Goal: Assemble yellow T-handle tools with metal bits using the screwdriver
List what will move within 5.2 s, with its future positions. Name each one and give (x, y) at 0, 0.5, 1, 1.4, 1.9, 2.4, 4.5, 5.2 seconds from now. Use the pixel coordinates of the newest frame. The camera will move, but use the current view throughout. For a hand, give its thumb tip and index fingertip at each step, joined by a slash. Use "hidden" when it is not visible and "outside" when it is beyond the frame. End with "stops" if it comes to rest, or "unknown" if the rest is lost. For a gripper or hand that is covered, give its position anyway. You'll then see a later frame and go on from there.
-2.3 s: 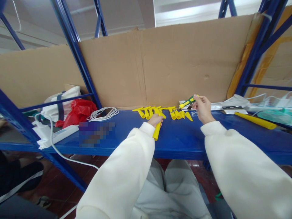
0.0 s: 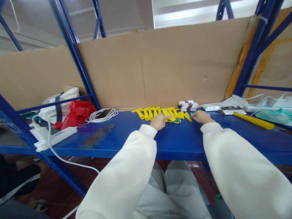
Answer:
yellow plastic T-handle: (165, 119) (167, 121) (167, 121) (168, 119) (168, 119) (167, 115) (161, 122) (163, 124)
left hand: (164, 120)/(170, 118) (166, 122)/(171, 119) (166, 122)/(171, 119) (166, 120)/(172, 117) (166, 120)/(172, 117) (166, 119)/(173, 115) (169, 116)/(162, 102) (171, 120)/(167, 105)

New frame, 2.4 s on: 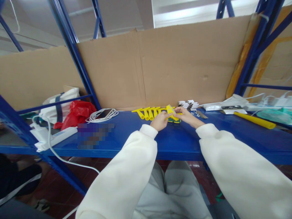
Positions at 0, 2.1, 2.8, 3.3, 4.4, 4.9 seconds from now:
yellow plastic T-handle: (167, 114) (161, 122) (163, 124) (163, 124) (164, 127) (164, 127)
left hand: (166, 119)/(173, 115) (169, 116)/(162, 102) (171, 120)/(167, 105) (171, 120)/(168, 105) (174, 123)/(172, 109) (174, 124)/(173, 110)
right hand: (171, 114)/(173, 112) (198, 115)/(198, 116) (199, 117)/(198, 116) unknown

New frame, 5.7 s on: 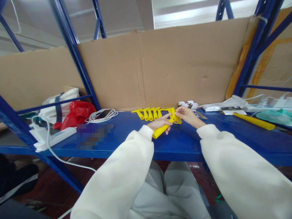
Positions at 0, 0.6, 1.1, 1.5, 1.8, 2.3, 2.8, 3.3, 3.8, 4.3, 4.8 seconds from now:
green and yellow screwdriver: (176, 122) (176, 122) (172, 121) (171, 116) (177, 112) (181, 107) (181, 107) (181, 107) (179, 105) (181, 105) (180, 103)
yellow plastic T-handle: (164, 127) (164, 126) (161, 122) (160, 123) (160, 124) (161, 125) (161, 125) (161, 125) (160, 125) (161, 125) (161, 122)
left hand: (173, 125)/(173, 113) (172, 123)/(173, 110) (167, 116)/(164, 107) (166, 117)/(162, 108) (166, 119)/(161, 110) (166, 120)/(161, 112) (166, 121)/(162, 112) (166, 121)/(162, 112) (165, 120)/(160, 110) (166, 120)/(163, 109) (166, 116)/(161, 107)
right hand: (173, 113)/(177, 113) (172, 110)/(175, 111) (174, 122)/(175, 119) (174, 116)/(176, 115) (177, 106)/(182, 107) (187, 98)/(190, 104) (186, 99)/(189, 104) (186, 100)/(188, 104) (185, 97)/(188, 103) stops

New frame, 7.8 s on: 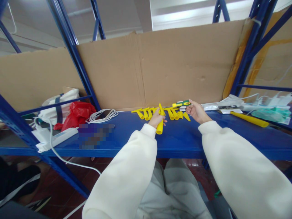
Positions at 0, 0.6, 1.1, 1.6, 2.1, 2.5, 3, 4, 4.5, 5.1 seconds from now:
right hand: (187, 96)/(188, 103) (186, 98)/(189, 103) (186, 97)/(189, 103) (187, 98)/(189, 102) (186, 97)/(190, 103) (187, 97)/(190, 103) (186, 97)/(190, 102) (187, 96)/(191, 104) (188, 95)/(189, 104) (186, 102)/(187, 105)

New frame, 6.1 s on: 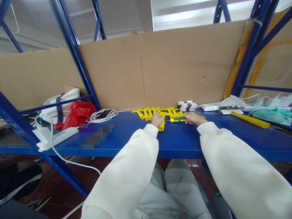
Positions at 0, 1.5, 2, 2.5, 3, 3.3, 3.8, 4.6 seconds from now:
left hand: (165, 118)/(161, 111) (163, 115)/(168, 114) stops
right hand: (182, 116)/(183, 119) (194, 103)/(196, 100) (186, 103)/(186, 97) (184, 103)/(184, 102) (187, 104)/(187, 105) (187, 105)/(186, 107) (187, 104)/(186, 105) (187, 108)/(185, 106)

